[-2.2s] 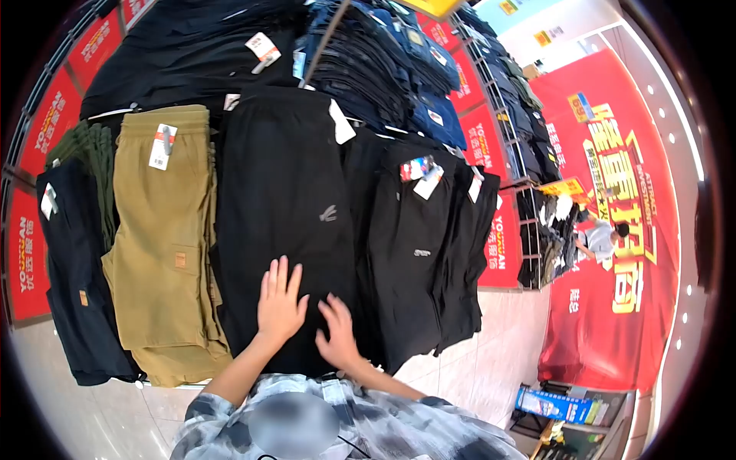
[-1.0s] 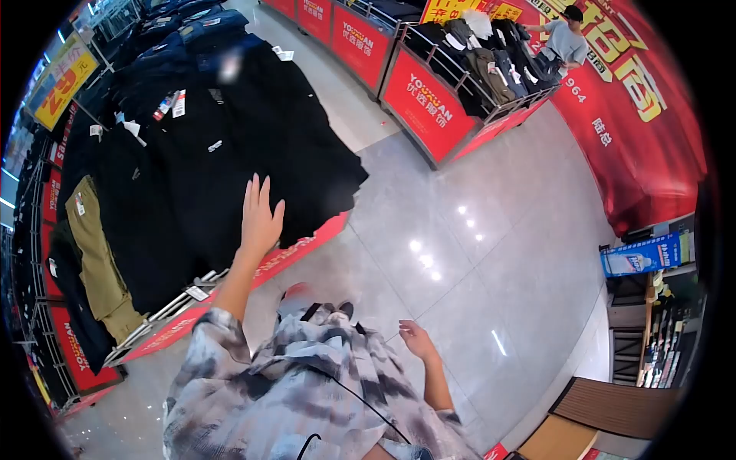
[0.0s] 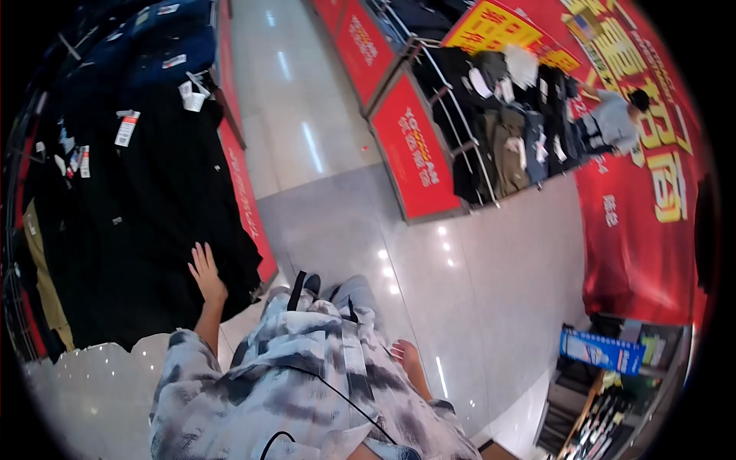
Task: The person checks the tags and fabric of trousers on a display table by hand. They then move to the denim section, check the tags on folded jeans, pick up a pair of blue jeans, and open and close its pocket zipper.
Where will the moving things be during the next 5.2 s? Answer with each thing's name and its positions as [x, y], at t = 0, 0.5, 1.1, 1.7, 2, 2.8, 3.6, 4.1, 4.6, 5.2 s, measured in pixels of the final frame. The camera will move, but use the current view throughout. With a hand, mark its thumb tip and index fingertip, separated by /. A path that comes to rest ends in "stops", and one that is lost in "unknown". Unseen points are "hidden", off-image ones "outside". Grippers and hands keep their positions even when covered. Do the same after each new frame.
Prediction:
black hang tag bundle: hidden hidden [168, 52] [168, 52] [168, 52] [170, 55] [151, 55] [157, 59] [156, 56] [162, 48]
left hand: [214, 272]/[205, 244] [221, 223]/[213, 237] [236, 224]/[212, 233] [264, 176]/[254, 199] [270, 107]/[268, 120] [174, 55]/[155, 61] [169, 53]/[166, 52] [170, 47]/[166, 46] [169, 46]/[165, 45] [167, 49]/[159, 53]
right hand: [400, 342]/[396, 339] [412, 207]/[407, 210] [365, 99]/[361, 102] [294, 42]/[296, 47] [236, 30]/[234, 33] [173, 55]/[170, 55] [149, 53]/[146, 58] [159, 59]/[148, 67] [156, 55]/[150, 63] [164, 50]/[164, 56]

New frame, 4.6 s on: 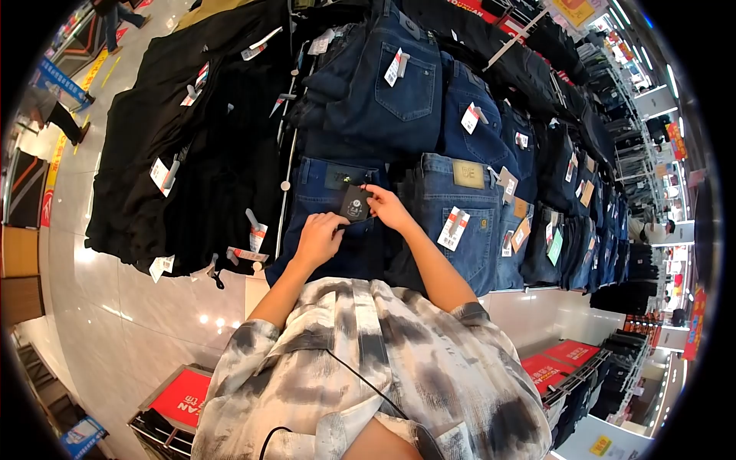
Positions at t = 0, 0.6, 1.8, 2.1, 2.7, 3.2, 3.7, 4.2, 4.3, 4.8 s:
black hang tag bundle: [355, 204] [355, 217] [363, 213] [362, 218] [364, 216] [364, 212] stops
left hand: [342, 232]/[345, 225] [349, 225]/[349, 211] [352, 216]/[353, 214] [353, 214]/[352, 212] [356, 214]/[354, 210] [356, 206]/[358, 204] [360, 205]/[361, 204] [361, 210]/[364, 200] [362, 210]/[365, 197] [372, 223]/[358, 201]
right hand: [366, 201]/[360, 188] [366, 218]/[362, 214] [370, 197]/[368, 200] [359, 209]/[361, 214] [366, 204]/[367, 212] [367, 196]/[368, 204] [370, 201]/[368, 209] [375, 193]/[373, 199] [375, 195]/[372, 202] [370, 199]/[369, 207]

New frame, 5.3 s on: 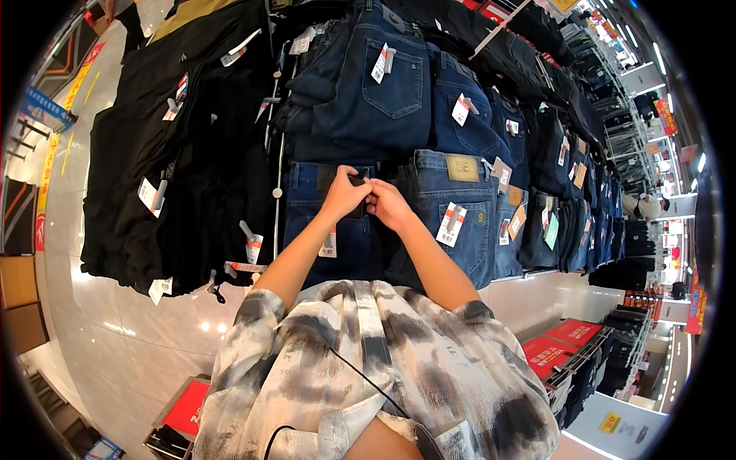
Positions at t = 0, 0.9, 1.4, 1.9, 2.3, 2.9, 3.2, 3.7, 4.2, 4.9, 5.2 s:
black hang tag bundle: [358, 195] [362, 223] [363, 224] [361, 222] [363, 233] [363, 232] [358, 241] [361, 229] stops
left hand: [367, 184]/[353, 170] [373, 220]/[357, 207] [370, 224]/[366, 204] [370, 227]/[354, 205] [370, 227]/[365, 214] [378, 237]/[361, 219] [357, 239]/[355, 231] [353, 248]/[347, 233] [342, 244]/[336, 212] [357, 246]/[350, 237] [359, 244]/[349, 239]
right hand: [368, 179]/[366, 184] [370, 204]/[369, 207] [372, 199]/[371, 205] [373, 203]/[371, 205] [374, 204]/[370, 206] [368, 220]/[368, 207] [364, 232]/[361, 217] [374, 228]/[370, 221] [388, 211]/[383, 208] [392, 217]/[389, 226] [382, 232]/[374, 238]

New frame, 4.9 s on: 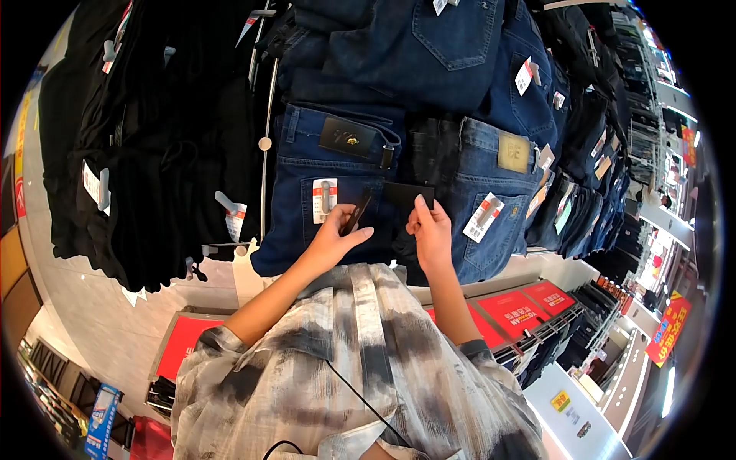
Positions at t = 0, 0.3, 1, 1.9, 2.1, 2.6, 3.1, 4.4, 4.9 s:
black hang tag bundle: [385, 200] [382, 203] [361, 215] [366, 212] [364, 214] [373, 205] [378, 197] [376, 204] [375, 207]
left hand: [370, 230]/[360, 212] [373, 231]/[358, 213] [363, 233]/[354, 224] [368, 205]/[378, 203] [368, 206]/[381, 216] [384, 218]/[377, 219] [386, 215]/[378, 214] [382, 229]/[377, 227] [382, 227]/[377, 224]
right hand: [418, 198]/[413, 209] [403, 217]/[392, 220] [397, 227]/[395, 215] [390, 209]/[389, 204] [377, 182]/[378, 178] [394, 165]/[391, 167] [395, 152]/[391, 156] [388, 170]/[383, 161] [389, 176]/[387, 163]

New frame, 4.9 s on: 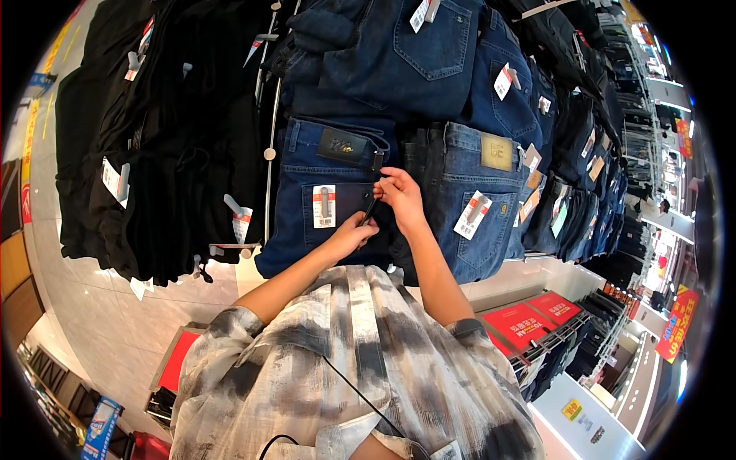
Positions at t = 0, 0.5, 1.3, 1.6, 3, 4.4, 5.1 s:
black hang tag bundle: [370, 210] [369, 212] [373, 223] [384, 191] hidden hidden hidden
left hand: [377, 229]/[372, 227] [377, 229]/[371, 228] [374, 251]/[372, 245] [346, 199]/[347, 182] [340, 183]/[342, 171] [365, 205]/[372, 182] [427, 245]/[428, 222]
right hand: [382, 181]/[380, 170] [382, 180]/[378, 173] [376, 201]/[367, 203] [399, 172]/[393, 167] [380, 180]/[372, 174] [466, 258]/[466, 250] [512, 230]/[526, 216]

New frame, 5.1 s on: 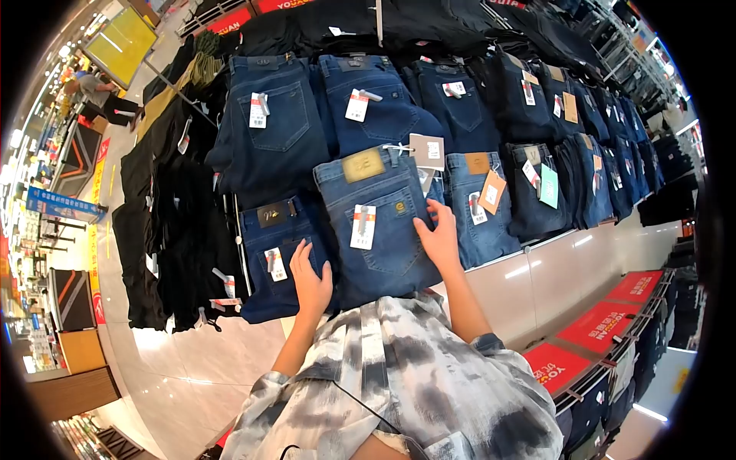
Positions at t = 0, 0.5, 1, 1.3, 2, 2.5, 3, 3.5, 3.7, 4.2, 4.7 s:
blue jeans with tan patch: [377, 224] [386, 227] [375, 228] [379, 230] [386, 223] [380, 228] [383, 237] [403, 239] [409, 238] [396, 227] [390, 229]
left hand: [326, 265]/[310, 246] [388, 188]/[356, 170] [405, 166]/[375, 147] [399, 158]/[374, 147] [349, 190]/[341, 154] [312, 279]/[321, 247] [333, 291]/[336, 250] [310, 256]/[278, 243] [385, 242]/[364, 207] [359, 213]/[360, 205] [348, 211]/[352, 210]
right hand: [417, 221]/[430, 201] [409, 231]/[400, 209] [411, 226]/[406, 221] [417, 195]/[420, 184] [414, 186]/[417, 179] [449, 179]/[454, 173] [388, 203]/[392, 205] [396, 232]/[399, 228] [406, 223]/[403, 223] [392, 227]/[399, 211] [395, 212]/[396, 214]

